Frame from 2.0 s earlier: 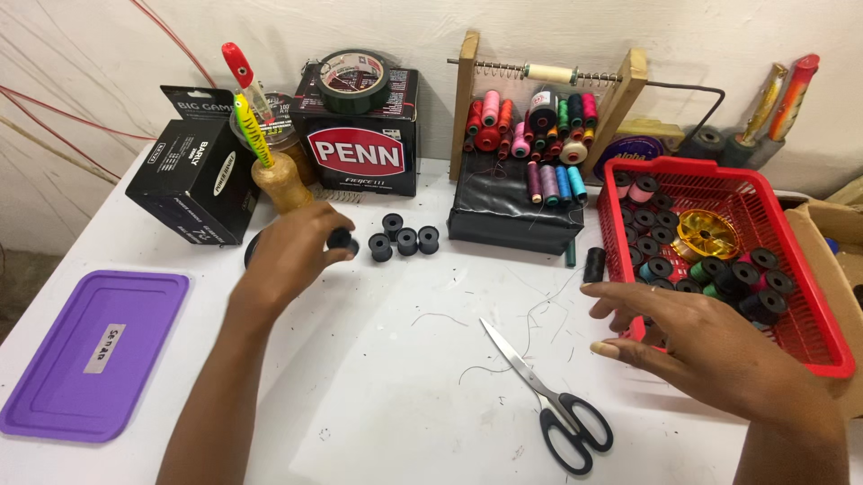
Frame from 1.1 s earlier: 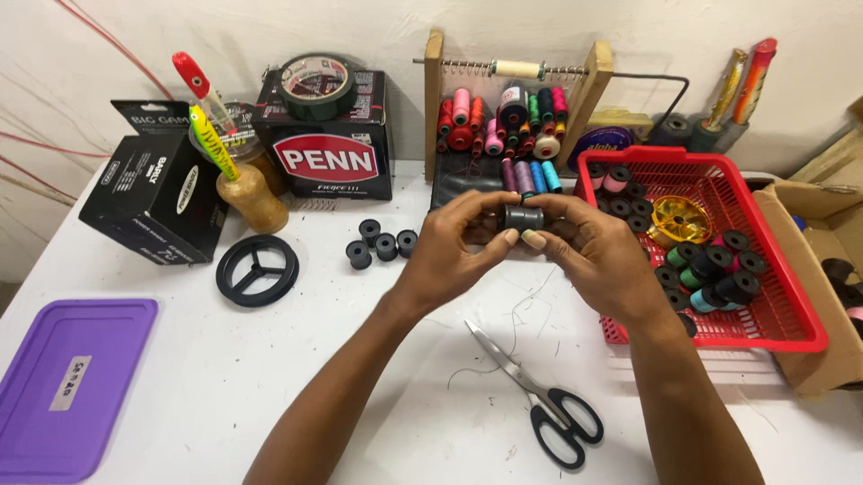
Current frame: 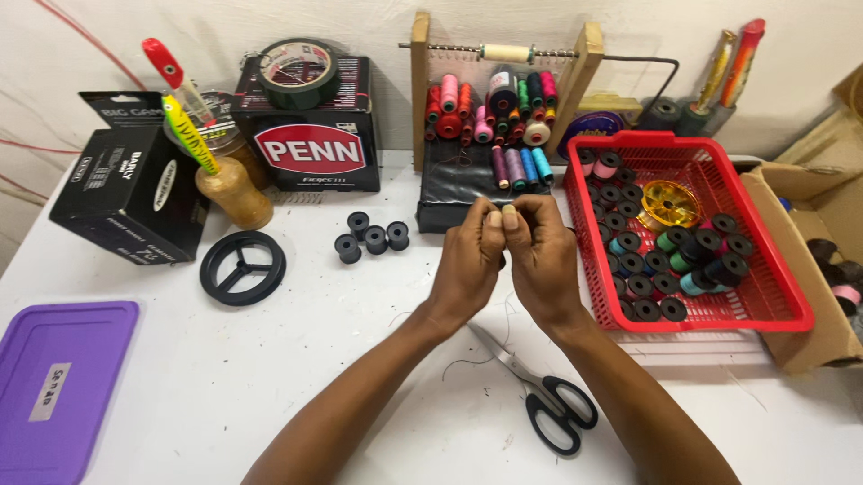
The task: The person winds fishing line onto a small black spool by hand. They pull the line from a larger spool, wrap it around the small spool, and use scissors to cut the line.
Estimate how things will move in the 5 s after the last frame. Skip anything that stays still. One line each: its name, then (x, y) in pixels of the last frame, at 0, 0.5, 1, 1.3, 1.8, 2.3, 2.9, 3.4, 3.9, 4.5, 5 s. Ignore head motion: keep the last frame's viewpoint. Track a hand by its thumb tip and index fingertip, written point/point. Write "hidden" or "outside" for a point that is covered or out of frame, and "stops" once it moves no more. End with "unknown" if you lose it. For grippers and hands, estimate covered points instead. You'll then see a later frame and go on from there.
small black spool: (502, 216) (517, 213) (507, 207) (507, 205) (504, 206) (506, 209) (506, 208) (506, 209) (509, 207) (503, 196) (470, 179)
left hand: (497, 212)/(504, 233) (510, 210)/(515, 197) (503, 204)/(511, 203) (503, 203)/(509, 198) (500, 201)/(507, 196) (503, 203)/(513, 198) (504, 204)/(514, 197) (504, 203)/(514, 197) (503, 203)/(514, 194) (492, 196)/(493, 179) (458, 179)/(465, 172)
right hand: (508, 210)/(507, 210) (545, 192)/(523, 195) (520, 206)/(513, 196) (520, 209)/(516, 195) (543, 220)/(526, 178) (534, 212)/(518, 195) (532, 212)/(520, 191) (533, 209)/(520, 191) (538, 199)/(521, 186) (552, 176)/(534, 171) (507, 80)/(511, 80)

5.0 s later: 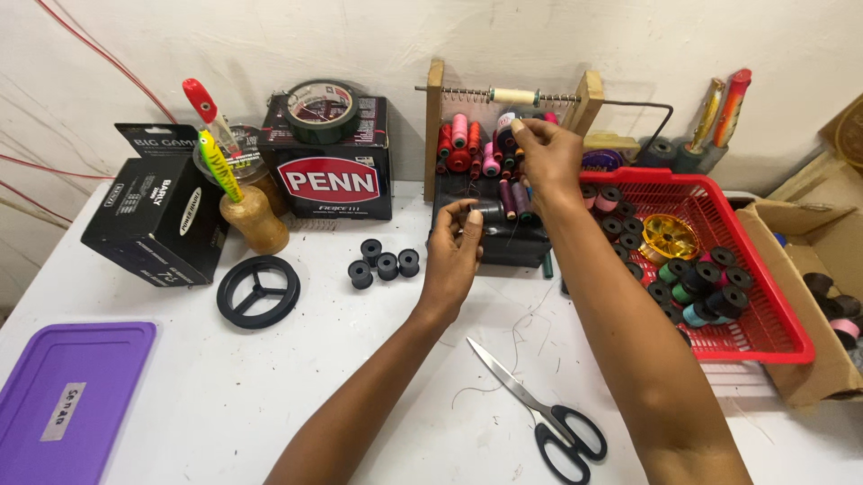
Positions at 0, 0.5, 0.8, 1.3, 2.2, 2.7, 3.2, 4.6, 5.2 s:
small black spool: (484, 213) (486, 213) (498, 227) (515, 234) (526, 242) (524, 251) (531, 262) (502, 281) (502, 275)
thin white fishing line: hidden (516, 110) (518, 130) (518, 179) (523, 178) (522, 179) (525, 180) (508, 190) (510, 189)
left hand: (474, 212)/(479, 206) (473, 211)/(474, 203) (488, 223)/(487, 217) (507, 230)/(501, 220) (519, 235)/(518, 227) (513, 232)/(523, 236) (522, 238)/(528, 249) (500, 273)/(494, 271) (497, 289)/(502, 257)
right hand: (518, 122)/(521, 121) (500, 123)/(502, 122) (511, 157)/(511, 157) (512, 262)/(510, 260) (523, 269)/(520, 266) (517, 265)/(517, 264) (527, 262)/(524, 260) (522, 240)/(509, 259) (542, 230)/(522, 236)

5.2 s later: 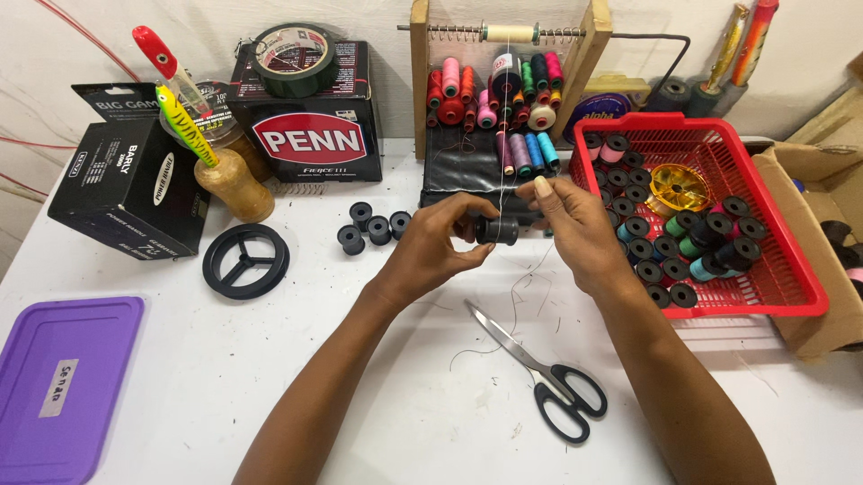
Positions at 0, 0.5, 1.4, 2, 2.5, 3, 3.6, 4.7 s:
small black spool: (496, 230) (500, 236) (496, 219) (519, 249) (515, 245) (498, 217) (511, 224) (510, 217)
left hand: (491, 246)/(496, 210) (492, 250)/(497, 213) (495, 230)/(497, 200) (517, 262)/(525, 232) (516, 257)/(519, 228) (498, 231)/(496, 202) (513, 238)/(509, 211) (505, 230)/(499, 204)
right hand: (539, 179)/(518, 188) (508, 202)/(505, 207) (563, 190)/(519, 209) (519, 197)/(525, 189) (522, 190)/(528, 181) (521, 196)/(510, 187) (489, 227)/(527, 215) (491, 223)/(530, 217)

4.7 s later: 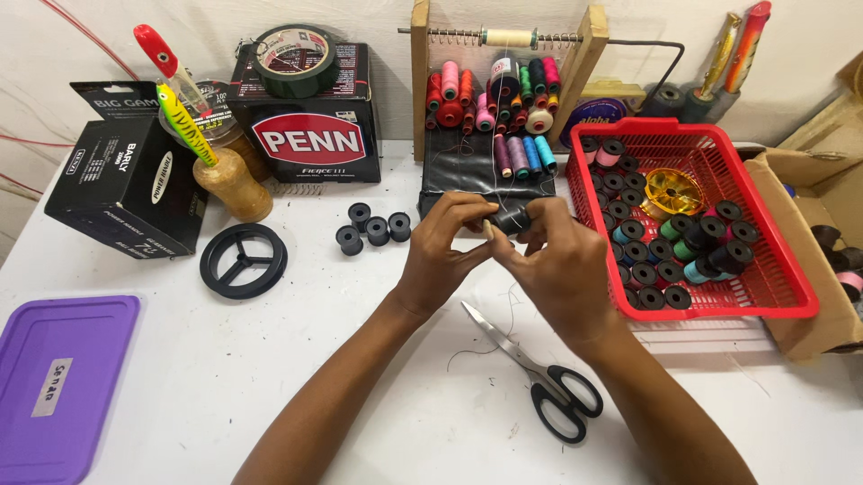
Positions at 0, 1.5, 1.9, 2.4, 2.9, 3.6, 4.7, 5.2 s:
small black spool: (508, 218) (498, 216) (499, 213) (495, 204) (520, 217) (530, 232) (507, 233) (515, 242)
black-handled scissors: (533, 368) (533, 368) (535, 370) (572, 349) (603, 329) (588, 319) (569, 337) (571, 346)
thin white fishing line: (492, 135) (490, 137) (494, 135) (487, 130) (501, 137) (507, 142) (507, 140) (515, 141)
left hand: (504, 231)/(498, 205) (486, 211)/(508, 222) (489, 207)/(505, 217) (478, 197)/(501, 202) (503, 212)/(528, 216) (521, 230)/(529, 219) (487, 205)/(520, 203) (499, 213)/(516, 232)
right hand: (490, 224)/(527, 219) (546, 369)/(563, 357) (555, 408)/(570, 386) (593, 392)/(594, 371) (579, 399)/(623, 336) (576, 367)/(605, 345) (584, 376)/(609, 360) (581, 381)/(602, 376)

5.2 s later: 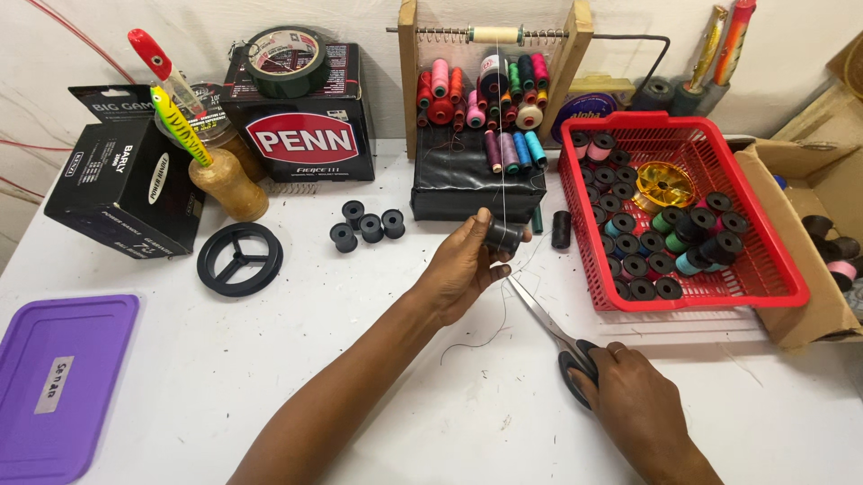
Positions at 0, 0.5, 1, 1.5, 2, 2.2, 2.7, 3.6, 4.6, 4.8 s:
small black spool: (503, 236) (510, 240) (512, 240) (512, 239) (514, 237) (513, 238) (517, 238) (517, 241) stops
left hand: (486, 208)/(504, 226) (492, 213)/(503, 231) (475, 216)/(497, 228) (496, 239)/(492, 238) (497, 243)/(491, 243) (500, 248)/(492, 248) (502, 250)/(497, 247) (504, 253)/(497, 251) stops
right hand: (574, 374)/(595, 369) (554, 308)/(562, 279) (507, 259)/(520, 224) (529, 251)/(527, 214) (521, 253)/(520, 218) (518, 260)/(521, 216) (525, 256)/(532, 224) (524, 266)/(530, 227) (542, 234)/(527, 229) (529, 251)/(529, 229)

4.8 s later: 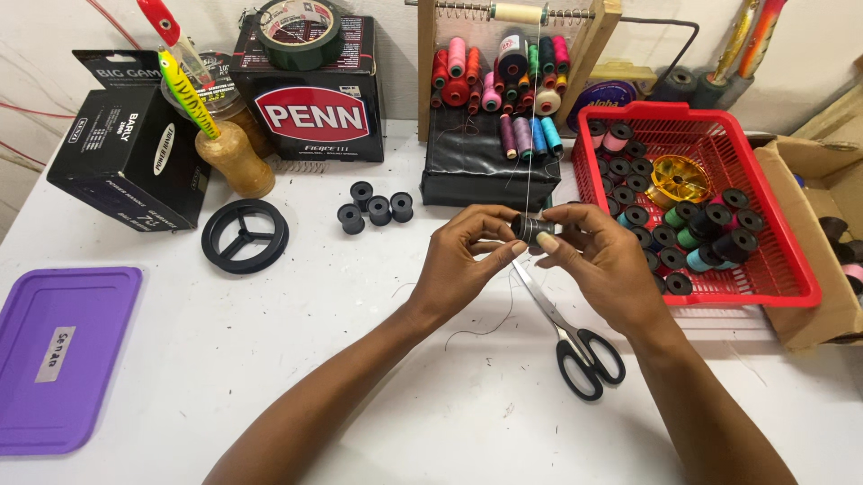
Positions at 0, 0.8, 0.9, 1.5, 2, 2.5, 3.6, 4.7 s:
right hand: (544, 239)/(545, 216) (549, 242)/(547, 218) (545, 249)/(545, 220) (546, 257)/(546, 222) (546, 247)/(549, 213) (548, 247)/(547, 215) (547, 242)/(545, 216) (545, 249)/(545, 219)

